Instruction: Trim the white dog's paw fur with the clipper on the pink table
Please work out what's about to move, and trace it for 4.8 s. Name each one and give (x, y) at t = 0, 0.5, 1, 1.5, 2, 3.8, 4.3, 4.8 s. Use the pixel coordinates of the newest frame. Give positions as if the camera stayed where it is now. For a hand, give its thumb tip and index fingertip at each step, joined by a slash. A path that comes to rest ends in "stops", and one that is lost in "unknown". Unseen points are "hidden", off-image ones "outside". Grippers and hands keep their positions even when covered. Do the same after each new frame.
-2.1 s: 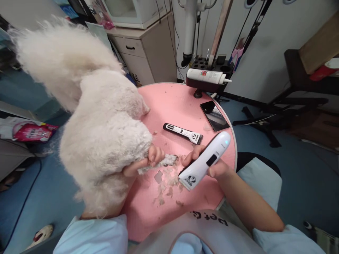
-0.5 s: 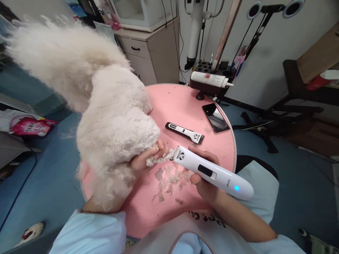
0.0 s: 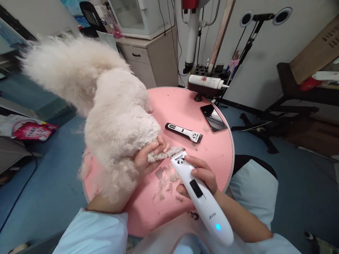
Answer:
large white and black hair clipper: (201, 196) (200, 183) (228, 175) (223, 206) (215, 211) (191, 214) (193, 214) (206, 214)
fluffy white dog: (118, 113) (121, 114) (123, 114) (120, 117) (114, 117) (108, 121) hidden hidden
left hand: (150, 160)/(155, 147) (167, 143)/(170, 145) (162, 124)/(166, 148) (168, 128)/(166, 141) (164, 126)/(164, 137) (173, 127)/(165, 130) unknown
right hand: (176, 191)/(192, 176) (176, 180)/(196, 162) (207, 174)/(212, 156) (195, 195)/(208, 180) (188, 183)/(204, 184) (169, 200)/(188, 184) (171, 202)/(191, 182) (182, 191)/(197, 177)

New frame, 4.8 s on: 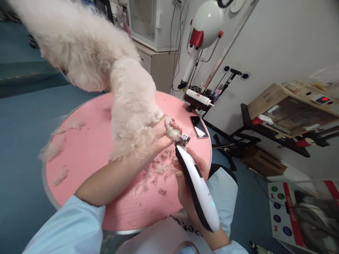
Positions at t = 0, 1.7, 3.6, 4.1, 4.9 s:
large white and black hair clipper: (197, 187) (213, 171) (197, 170) (193, 186) (198, 141)
fluffy white dog: hidden (148, 95) (159, 144) (159, 144) (149, 142)
right hand: (177, 172)/(193, 159) (197, 161)/(203, 154) (191, 172)/(188, 168) (188, 187)/(182, 185) (194, 140)/(189, 139)

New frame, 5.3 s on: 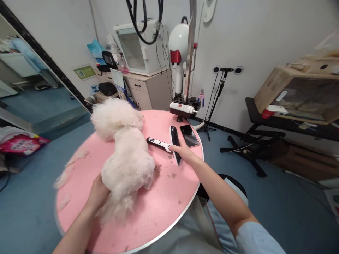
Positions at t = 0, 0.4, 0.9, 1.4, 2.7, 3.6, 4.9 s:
large white and black hair clipper: (175, 145) (147, 164) (136, 156) (136, 148) (149, 210) (173, 116) (188, 171)
small black and white trimmer: (159, 144) (159, 144) (182, 109) (196, 102) stops
fluffy white dog: (127, 155) (129, 151) (129, 151) (129, 151) (137, 155) (130, 130) (134, 127)
left hand: (121, 178)/(118, 169) (137, 159)/(143, 149) (121, 140)/(131, 145) (122, 134)/(132, 140) (123, 172)/(123, 174) (150, 134)/(153, 132) (157, 150)/(153, 151)
right hand: (168, 146)/(171, 146) (145, 159)/(145, 157) (190, 118)/(187, 114) (194, 101)/(194, 105) (140, 227)/(136, 217) (171, 117)/(167, 123) (181, 173)/(180, 168)

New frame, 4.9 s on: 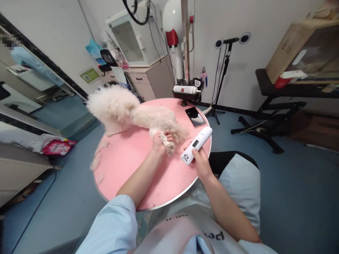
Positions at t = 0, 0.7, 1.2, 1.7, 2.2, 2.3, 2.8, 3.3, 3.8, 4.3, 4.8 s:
large white and black hair clipper: (197, 145) (197, 152) (198, 153) (197, 155) (193, 157) (194, 157) (195, 159) (195, 162) (194, 168) (193, 170) (186, 169)
fluffy white dog: (143, 115) (141, 113) (141, 109) (140, 107) (141, 104) (140, 104) (139, 105) (141, 105) (141, 105) (140, 105) (136, 106)
left hand: (166, 132)/(163, 133) (170, 132)/(168, 131) (172, 132)/(170, 133) (172, 132)/(170, 133) (173, 133)/(171, 133) stops
right hand: (190, 147)/(189, 145) (182, 151)/(188, 146) (182, 151)/(190, 147) (181, 153)/(189, 148) (180, 154)/(186, 148) (179, 155)/(186, 148) (183, 155)/(191, 147) (179, 158)/(186, 150) (181, 168)/(186, 157) (180, 169)/(186, 158) (174, 168)/(180, 155)

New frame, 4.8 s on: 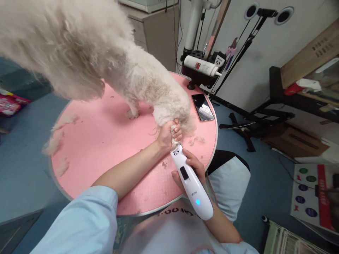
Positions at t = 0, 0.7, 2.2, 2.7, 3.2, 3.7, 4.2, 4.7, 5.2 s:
large white and black hair clipper: (191, 181) (193, 178) (210, 180) (199, 182) (197, 181) (192, 177) (210, 177) (209, 174) (218, 174)
fluffy white dog: (128, 71) (129, 71) (133, 69) (134, 70) stops
left hand: (178, 124)/(176, 122) (179, 125)/(176, 124) (190, 119)/(189, 117) (189, 119)/(188, 118) (190, 123)/(187, 119) (190, 125)/(187, 123) (189, 124)/(185, 125) stops
right hand: (173, 172)/(187, 162) (174, 172)/(186, 160) (198, 179)/(197, 162) (183, 177)/(199, 161) (179, 174)/(197, 161) (178, 173)/(191, 160) (194, 173)/(206, 160) (194, 168)/(204, 158) (206, 171)/(211, 159)

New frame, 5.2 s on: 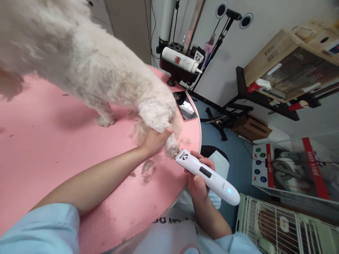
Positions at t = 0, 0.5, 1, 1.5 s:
large white and black hair clipper: (208, 176) (208, 168) (196, 180) (193, 204)
left hand: (173, 127)/(170, 127) (173, 127)/(167, 130) (176, 128)/(169, 127) (178, 124)/(174, 121)
right hand: (196, 176)/(198, 162) (203, 169)/(202, 157) (180, 179)/(192, 163) (176, 188)/(189, 180)

